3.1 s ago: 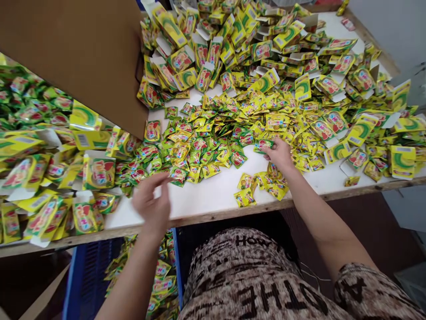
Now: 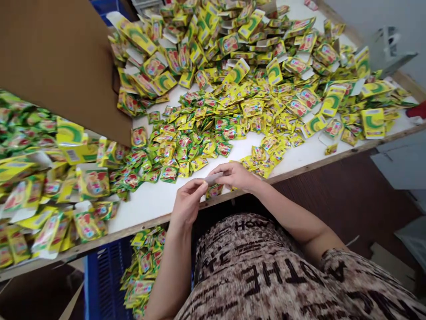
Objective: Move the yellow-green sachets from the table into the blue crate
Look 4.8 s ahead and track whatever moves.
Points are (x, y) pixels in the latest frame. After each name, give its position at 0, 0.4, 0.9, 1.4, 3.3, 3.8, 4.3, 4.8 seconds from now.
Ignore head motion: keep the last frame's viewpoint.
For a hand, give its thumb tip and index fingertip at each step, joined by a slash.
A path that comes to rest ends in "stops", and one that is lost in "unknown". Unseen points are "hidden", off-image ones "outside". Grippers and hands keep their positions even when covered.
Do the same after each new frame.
yellow-green carton: (213, 188) (204, 186) (200, 186) (198, 188) hidden hidden hidden hidden
bunch of yellow-green sachets: hidden hidden hidden hidden (216, 153) (222, 150) (227, 147) (224, 141)
left hand: (207, 184)/(207, 183) (199, 186)/(194, 180) (189, 179)/(185, 173) (185, 184)/(180, 180) unknown
right hand: (214, 183)/(208, 179) (208, 180)/(199, 176) (196, 178)/(198, 179) (193, 179)/(187, 179) (218, 157)/(225, 156) unknown

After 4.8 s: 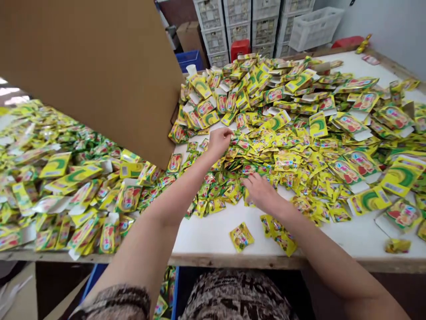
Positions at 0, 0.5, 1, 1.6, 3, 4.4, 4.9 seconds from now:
yellow-green carton: (242, 120) (241, 125) (228, 204) (220, 233) (219, 243) (214, 252) (215, 255)
bunch of yellow-green sachets: (248, 189) (252, 193) (229, 195) (224, 225) hidden hidden hidden
left hand: (229, 137)/(234, 135) (243, 127)/(239, 115) (235, 212)/(227, 198) (231, 244)/(226, 221) (223, 248)/(225, 235) (213, 241)/(214, 236) (214, 251)/(215, 242)
right hand: (248, 200)/(244, 187) (255, 202)/(249, 194) (226, 197)/(227, 187) (218, 232)/(218, 223) (217, 258)/(221, 244) (212, 245)/(215, 238) (218, 251)/(211, 246)

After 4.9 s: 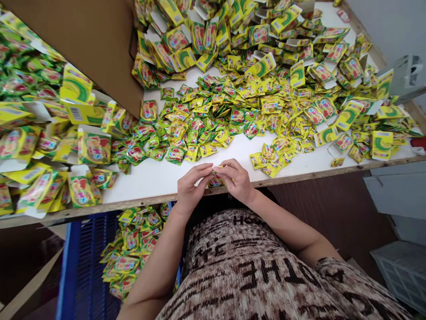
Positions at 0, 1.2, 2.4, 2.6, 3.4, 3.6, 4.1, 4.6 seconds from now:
yellow-green carton: (205, 60) (205, 60) (225, 145) (227, 150) (223, 165) (220, 169) (219, 174) (221, 177)
bunch of yellow-green sachets: hidden (247, 130) (239, 135) (236, 139) (221, 158) (212, 163) hidden hidden
right hand: (218, 174)/(210, 172) (246, 132)/(249, 126) (234, 135)/(234, 132) (232, 143)/(231, 140) (222, 152)/(218, 149) (213, 160)/(215, 162) (210, 166)/(214, 169) (220, 167)/(218, 165)

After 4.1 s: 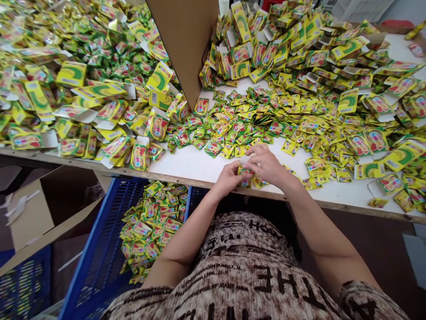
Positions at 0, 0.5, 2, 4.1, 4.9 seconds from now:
bunch of yellow-green sachets: hidden hidden hidden (258, 182) (267, 180)
left hand: (255, 176)/(251, 169) (247, 166)/(252, 164) (249, 162)/(248, 161) (135, 160)/(142, 157) (245, 70)/(246, 71)
right hand: (244, 165)/(246, 169) (254, 169)/(251, 167) (247, 160)/(248, 163) (260, 181)/(258, 178) (271, 184)/(268, 180)

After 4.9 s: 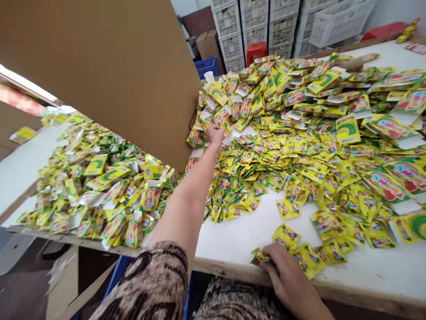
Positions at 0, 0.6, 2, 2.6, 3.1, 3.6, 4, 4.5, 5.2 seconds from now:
yellow-green carton: (223, 127) (234, 272) (225, 302) outside (226, 289) (224, 298) (224, 291) (222, 292) (187, 294)
bunch of yellow-green sachets: (262, 258) (276, 248) hidden hidden hidden hidden hidden hidden hidden
left hand: (222, 130)/(223, 131) (257, 243)/(248, 229) (255, 284)/(254, 253) (236, 268)/(243, 248) (237, 241)/(241, 230) (243, 260)/(243, 246) (243, 259)/(243, 241) (241, 260)/(242, 246) (203, 264)/(205, 244)
right hand: (268, 263)/(261, 258) (269, 251)/(275, 245) (248, 268)/(240, 265) (250, 282)/(250, 264) (243, 240)/(244, 234) (246, 253)/(246, 245) (248, 254)/(246, 247) (249, 254)/(244, 247) (259, 197)/(254, 187)

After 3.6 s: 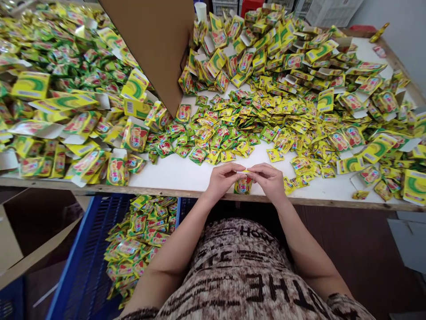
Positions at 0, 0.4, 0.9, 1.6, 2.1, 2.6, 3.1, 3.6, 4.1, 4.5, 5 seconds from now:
yellow-green carton: (243, 183) (243, 183) (243, 183) (213, 184) hidden hidden hidden hidden hidden hidden hidden
yellow-green carton: (222, 82) (222, 82) (222, 82) (222, 82) (222, 82) (222, 82) (227, 77) (248, 132) (249, 170) (238, 168) (236, 171)
bunch of yellow-green sachets: hidden hidden hidden hidden (258, 150) (245, 149) (245, 155) (279, 129) (270, 152) (264, 167) (260, 170)
left hand: (247, 177)/(245, 171) (244, 179)/(244, 169) (243, 179)/(243, 172) (213, 180)/(211, 169) unknown
right hand: (248, 174)/(247, 171) (248, 175)/(247, 171) (250, 175)/(246, 171) (254, 144)/(250, 136) (252, 158)/(255, 149) (250, 155)/(243, 153) (258, 164)/(248, 162) (270, 134)/(275, 130) (265, 157)/(269, 147) (263, 167)/(263, 163) (257, 173)/(264, 165)

